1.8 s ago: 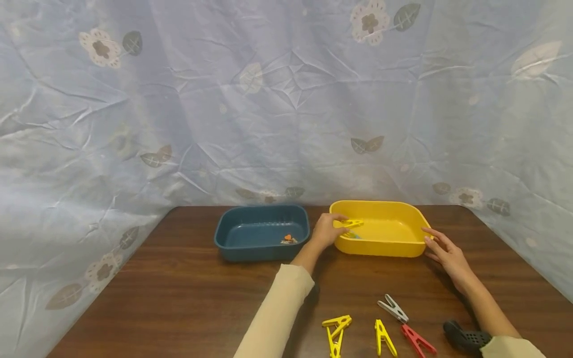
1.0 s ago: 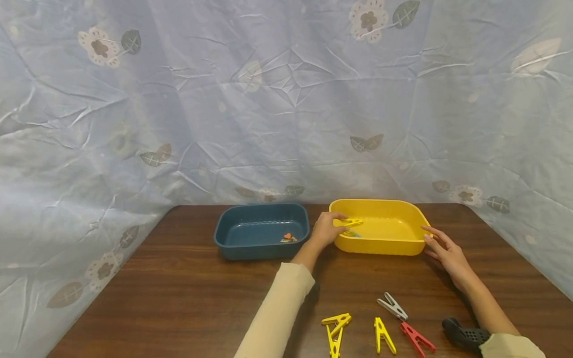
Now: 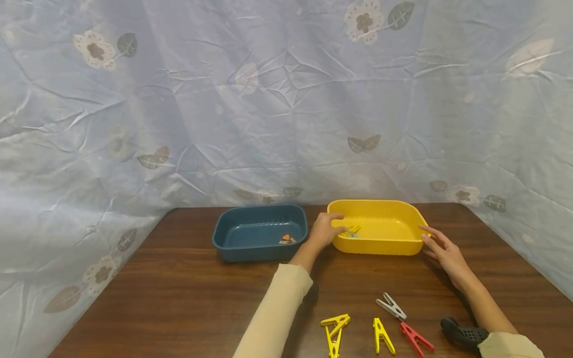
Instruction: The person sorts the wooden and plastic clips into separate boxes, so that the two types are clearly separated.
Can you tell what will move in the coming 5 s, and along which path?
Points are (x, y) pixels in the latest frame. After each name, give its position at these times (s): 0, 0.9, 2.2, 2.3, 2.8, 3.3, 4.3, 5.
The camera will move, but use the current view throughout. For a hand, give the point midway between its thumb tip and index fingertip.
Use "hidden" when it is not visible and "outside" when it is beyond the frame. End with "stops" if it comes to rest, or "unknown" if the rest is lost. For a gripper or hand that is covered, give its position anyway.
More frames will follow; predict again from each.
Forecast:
yellow plastic clothespin: (339, 321) (339, 321) (341, 314) (341, 314) (340, 307) (339, 307) (339, 306) (343, 265)
left hand: (344, 222) (352, 253) (336, 308) (336, 307) (331, 305) (329, 304) (328, 303) (332, 265)

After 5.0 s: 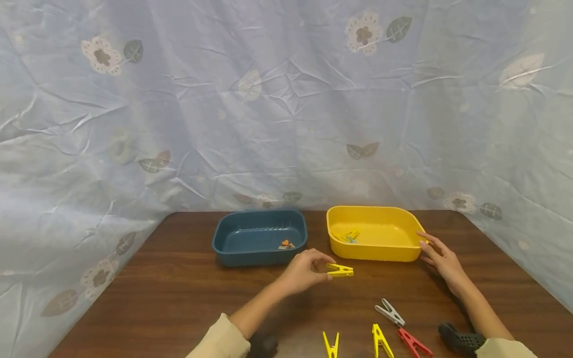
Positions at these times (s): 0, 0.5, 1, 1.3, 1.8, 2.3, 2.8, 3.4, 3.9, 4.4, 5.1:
yellow plastic clothespin: (342, 271) (346, 254) (351, 235) (353, 226) (353, 232) (352, 232) (353, 232) (352, 233) (349, 238) stops
left hand: (332, 270) (337, 254) (343, 235) (346, 226) (348, 230) (347, 231) (347, 231) (347, 231) (346, 229) (345, 228) (356, 323)

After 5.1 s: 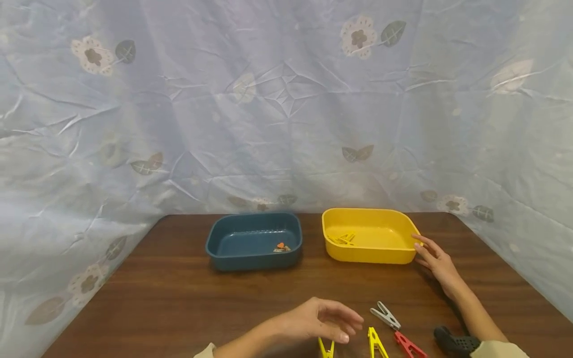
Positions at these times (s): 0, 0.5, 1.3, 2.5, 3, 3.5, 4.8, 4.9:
yellow plastic clothespin: (327, 350) (323, 351) (329, 349) (330, 348) (330, 348) (331, 348) (337, 333) (339, 328)
left hand: (352, 328) (331, 341) (320, 340) (323, 343) (323, 342) (323, 341) (328, 327) (329, 322)

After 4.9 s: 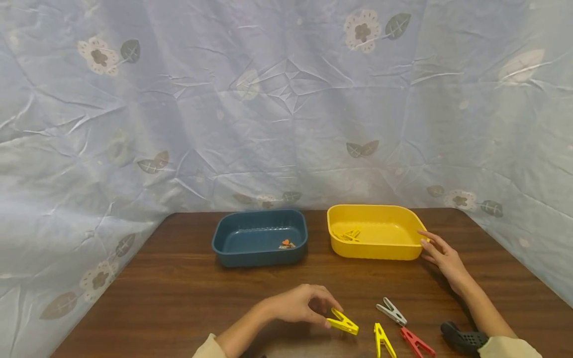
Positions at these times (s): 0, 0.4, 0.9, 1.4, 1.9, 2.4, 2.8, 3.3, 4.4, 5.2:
yellow plastic clothespin: (345, 323) (350, 295) (354, 260) (355, 231) (356, 229) (357, 229) (356, 230) (357, 230) (359, 238) (359, 238)
left hand: (335, 317) (340, 291) (345, 258) (349, 231) (351, 228) (351, 230) (351, 230) (351, 229) (352, 227) (393, 280)

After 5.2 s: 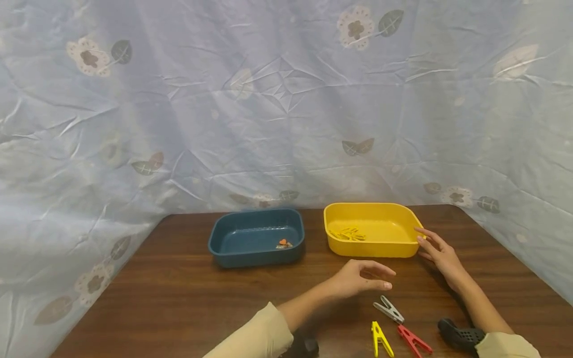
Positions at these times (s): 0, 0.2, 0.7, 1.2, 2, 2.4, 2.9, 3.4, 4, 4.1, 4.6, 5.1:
gray plastic clothespin: (390, 310) (390, 310) (391, 310) (392, 311) (391, 305) (387, 291) (384, 278) (376, 260) (360, 226) (357, 226) (351, 228) (352, 229)
left hand: (390, 278) (391, 290) (385, 304) (382, 303) (381, 299) (376, 287) (373, 275) (367, 259) (351, 227) (349, 226) (344, 228) (343, 228)

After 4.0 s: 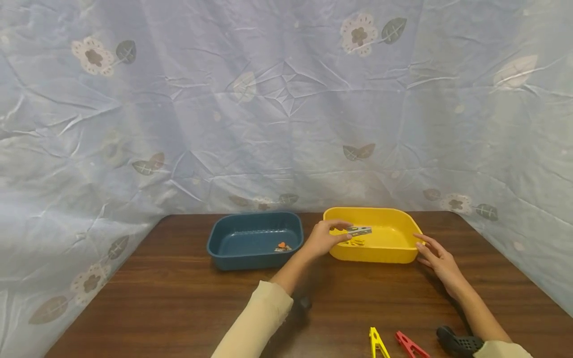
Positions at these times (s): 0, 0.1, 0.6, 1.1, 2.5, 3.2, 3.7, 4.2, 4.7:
left hand: (351, 231) (348, 231) (343, 233) (343, 233) (343, 233) (342, 232) (353, 238) (381, 318) (377, 338)

